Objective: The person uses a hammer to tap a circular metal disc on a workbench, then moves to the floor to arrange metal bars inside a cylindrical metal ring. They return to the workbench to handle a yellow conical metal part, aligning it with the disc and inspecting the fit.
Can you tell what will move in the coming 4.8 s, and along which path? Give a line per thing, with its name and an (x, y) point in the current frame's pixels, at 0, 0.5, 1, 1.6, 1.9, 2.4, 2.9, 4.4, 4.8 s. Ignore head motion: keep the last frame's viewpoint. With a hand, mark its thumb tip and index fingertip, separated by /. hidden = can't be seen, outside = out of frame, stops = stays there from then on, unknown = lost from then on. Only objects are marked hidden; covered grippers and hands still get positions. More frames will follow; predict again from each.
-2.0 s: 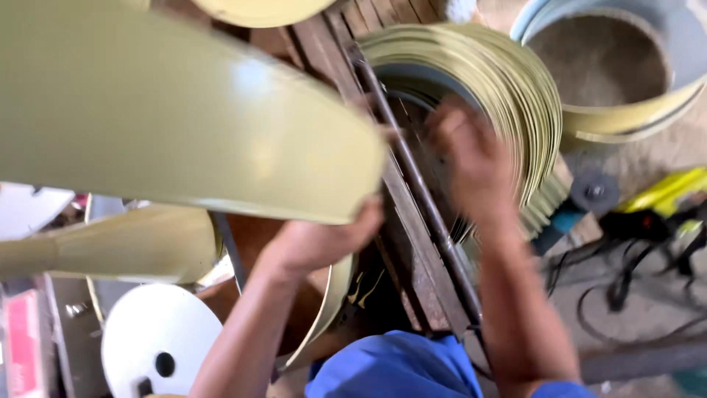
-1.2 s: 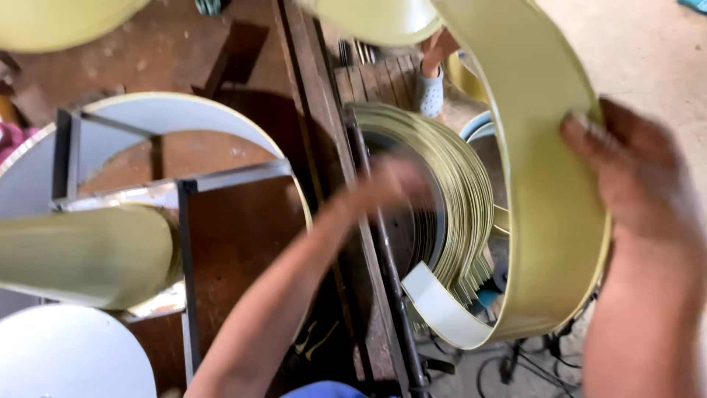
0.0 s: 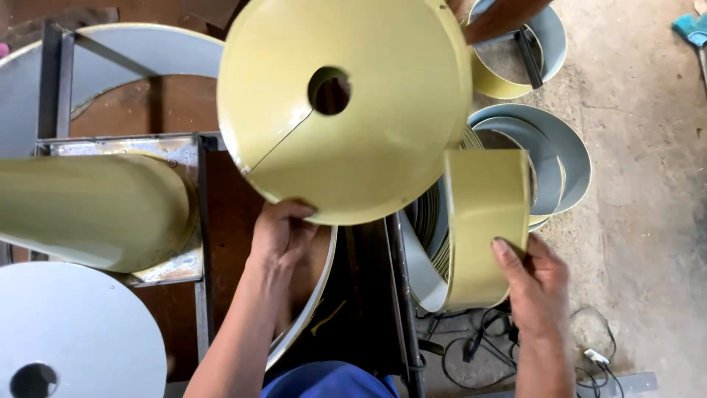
curved yellow metal strip: (486, 221) (470, 208) (499, 253) (464, 226) (449, 220) (408, 180) (397, 176) (403, 182) (403, 184)
yellow conical disc with center hole: (345, 102) (321, 153) (371, 161) (277, 77) (342, 75) (262, 33) (227, 34) (255, 81) (257, 83)
left hand: (308, 206)/(306, 171) (282, 255)/(285, 231) (150, 291)/(256, 231) (252, 213)/(249, 178) (306, 196)/(303, 176) (314, 164)/(320, 146) (320, 172)/(334, 151) (353, 186)/(356, 168) (356, 185)/(358, 167)
right hand: (500, 248)/(496, 237) (476, 186)/(481, 177) (500, 201)/(499, 170) (478, 210)/(470, 185) (462, 197)/(458, 190) (402, 119)/(404, 105) (386, 120)/(389, 114) (402, 108)/(396, 105) (403, 107)/(395, 106)

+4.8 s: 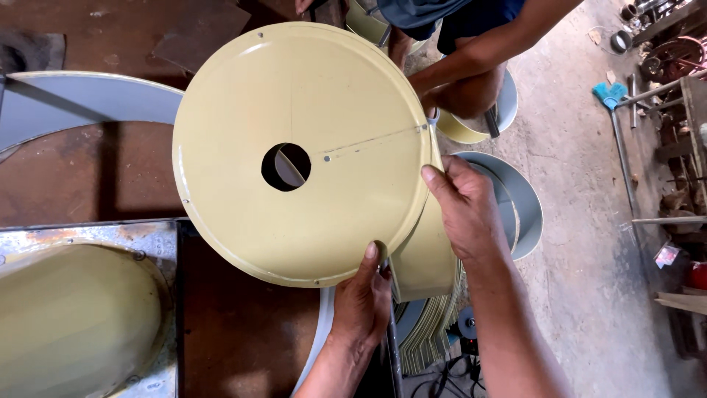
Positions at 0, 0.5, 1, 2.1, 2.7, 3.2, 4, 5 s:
left hand: (371, 248)/(366, 222) (372, 249)/(365, 225) (366, 261)/(367, 238) (371, 254)/(366, 244) (368, 254)/(359, 235) (366, 253)/(356, 230) (370, 257)/(368, 245) (369, 257)/(365, 237)
right hand: (428, 172)/(416, 168) (426, 172)/(414, 160) (425, 170)/(419, 164) (434, 194)/(421, 171) (419, 220)/(414, 160) (400, 241)/(423, 145) (423, 189)/(415, 179) (432, 179)/(428, 189)

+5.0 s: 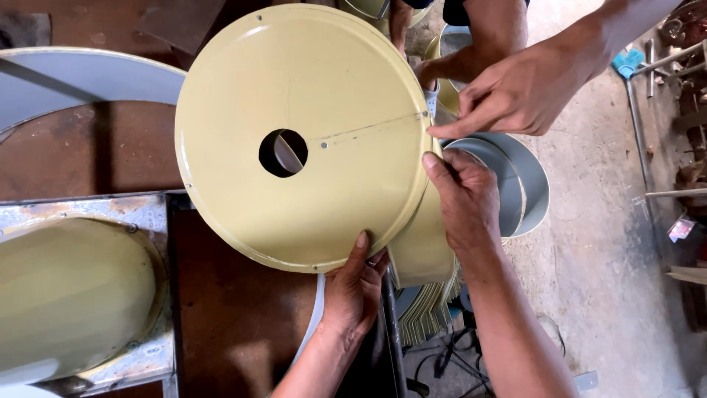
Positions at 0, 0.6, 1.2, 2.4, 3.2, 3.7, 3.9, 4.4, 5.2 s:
curved yellow metal strip: (421, 238) (421, 239) (422, 237) (471, 237) (473, 249) (463, 255) stops
yellow conical disc with center hole: (303, 138) (304, 142) (304, 141) (408, 104) (413, 119) (394, 131) stops
left hand: (363, 240)/(360, 219) (363, 242)/(361, 219) (365, 243)/(361, 218) (426, 205)/(422, 184) (438, 219)/(432, 195) (422, 228)/(413, 205) (420, 229)/(412, 206) (425, 224)/(412, 198) (420, 225)/(408, 203)
right hand: (427, 159)/(423, 170) (429, 160)/(422, 166) (431, 160)/(421, 164) (515, 150)/(504, 153) (517, 162)/(505, 164) (498, 168)/(485, 169) (495, 166)/(483, 173) (489, 164)/(480, 175) (489, 164)/(480, 172)

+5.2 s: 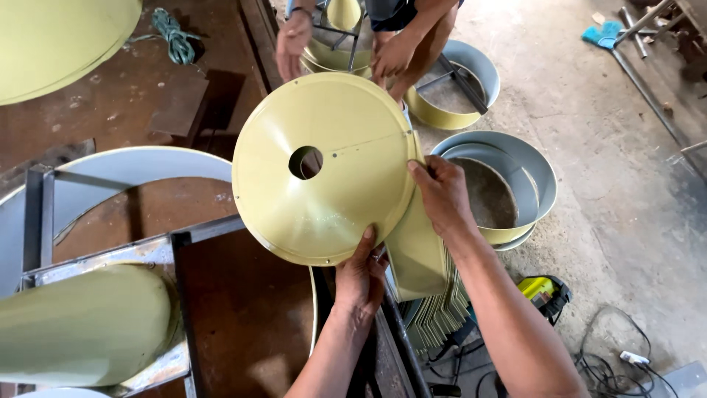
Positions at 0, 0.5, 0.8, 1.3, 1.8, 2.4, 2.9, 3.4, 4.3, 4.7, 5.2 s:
curved yellow metal strip: (418, 245) (416, 246) (416, 246) (412, 231) (418, 243) (410, 248) (405, 243) (408, 244) (405, 245) (404, 245) (399, 248)
yellow conical disc with center hole: (323, 168) (322, 168) (327, 165) (325, 165) (323, 162) (321, 165) (317, 168) (314, 173) (311, 177) (309, 177) (305, 178)
left hand: (369, 232)/(362, 218) (369, 233)/(364, 224) (369, 235)/(366, 220) (418, 263)/(414, 243) (385, 226)/(397, 181) (392, 180)/(405, 160) (399, 276)/(384, 276) (361, 240)/(360, 234) (360, 243)/(361, 238) (359, 240)/(359, 237) (356, 239)/(359, 232)
right hand: (411, 165)/(409, 174) (409, 165)/(407, 175) (414, 164)/(408, 167) (411, 165)/(405, 166) (408, 165)/(404, 170) (407, 168)/(401, 167) (402, 165)/(397, 165) (413, 164)/(406, 170) (413, 180)/(402, 175) (400, 194)/(393, 173) (389, 215)/(387, 169)

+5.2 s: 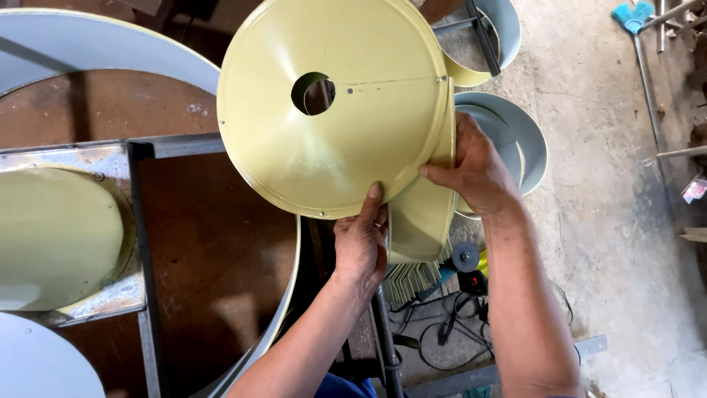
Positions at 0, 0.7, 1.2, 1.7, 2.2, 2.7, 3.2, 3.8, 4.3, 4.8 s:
yellow conical disc with center hole: (333, 102) (325, 103) (327, 105) (323, 111) (320, 113) (319, 113) (318, 111) (334, 97) (341, 107) (335, 105)
left hand: (375, 189)/(377, 182) (371, 189)/(371, 178) (364, 197)/(372, 187) (362, 199)/(368, 186) (363, 201)/(369, 191) (360, 204)/(367, 194) (361, 206)/(368, 196) (366, 211)/(369, 199) (362, 216)/(377, 212) (440, 284)/(379, 222)
right hand: (422, 171)/(430, 117) (409, 160)/(423, 112) (402, 152)/(419, 111) (414, 149)/(411, 129) (417, 146)/(409, 128) (417, 147)/(407, 128) (416, 149)/(407, 125) (432, 163)/(427, 142) (431, 156)/(425, 140) (425, 151)/(419, 135)

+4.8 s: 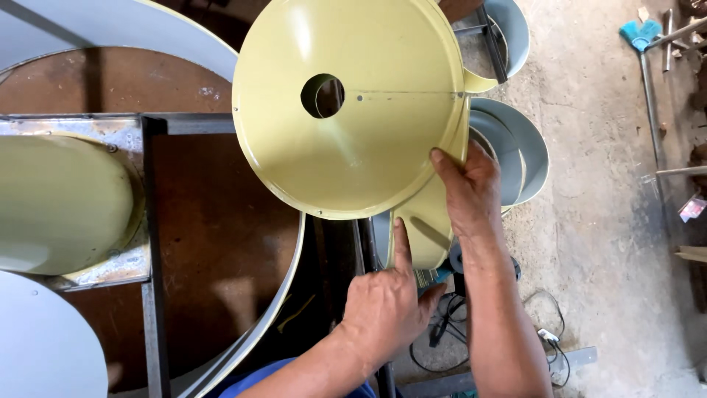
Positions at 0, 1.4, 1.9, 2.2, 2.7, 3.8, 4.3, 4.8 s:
curved yellow metal strip: (428, 216) (436, 215) (435, 217) (431, 212) (425, 215) (431, 216) (427, 213) (414, 195)
yellow conical disc with center hole: (348, 99) (354, 99) (351, 101) (350, 100) (344, 102) (351, 104) (343, 105) (308, 83)
left hand: (442, 289)/(384, 222) (439, 274)/(387, 206) (431, 274)/(385, 205) (427, 264)/(406, 221) (400, 281)/(380, 227) (382, 240)/(379, 243) (370, 197)/(374, 183) (356, 176)/(355, 157)
right hand: (437, 153)/(432, 136) (443, 152)/(439, 134) (441, 152)/(437, 133) (442, 148)/(435, 132) (437, 148)/(432, 128) (441, 148)/(435, 132) (435, 145)/(428, 132) (413, 113)/(406, 99)

